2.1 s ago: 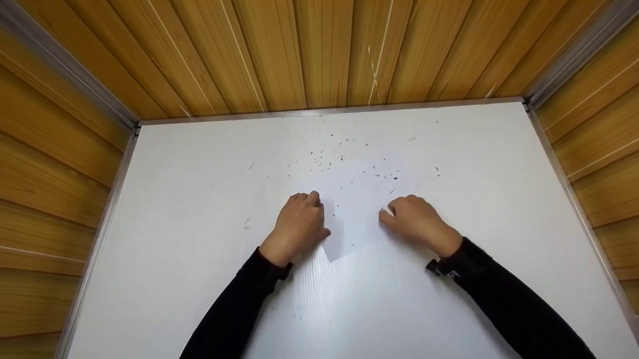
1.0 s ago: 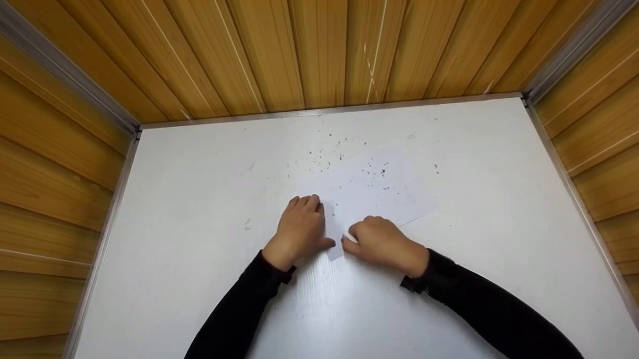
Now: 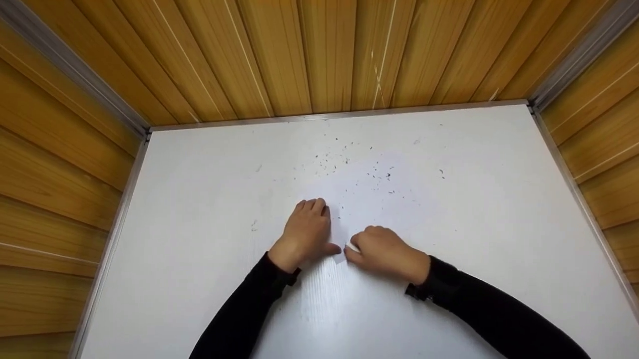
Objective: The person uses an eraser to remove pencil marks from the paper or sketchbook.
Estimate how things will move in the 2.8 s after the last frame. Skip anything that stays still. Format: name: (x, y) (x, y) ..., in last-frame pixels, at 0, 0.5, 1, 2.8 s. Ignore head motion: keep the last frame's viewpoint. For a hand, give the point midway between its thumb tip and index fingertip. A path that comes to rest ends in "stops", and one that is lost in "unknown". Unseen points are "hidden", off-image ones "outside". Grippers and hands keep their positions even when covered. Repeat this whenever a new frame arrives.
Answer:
small white eraser: (352, 246) (399, 221) (365, 216) (404, 178)
right hand: (364, 256) (406, 233) (374, 226) (407, 187)

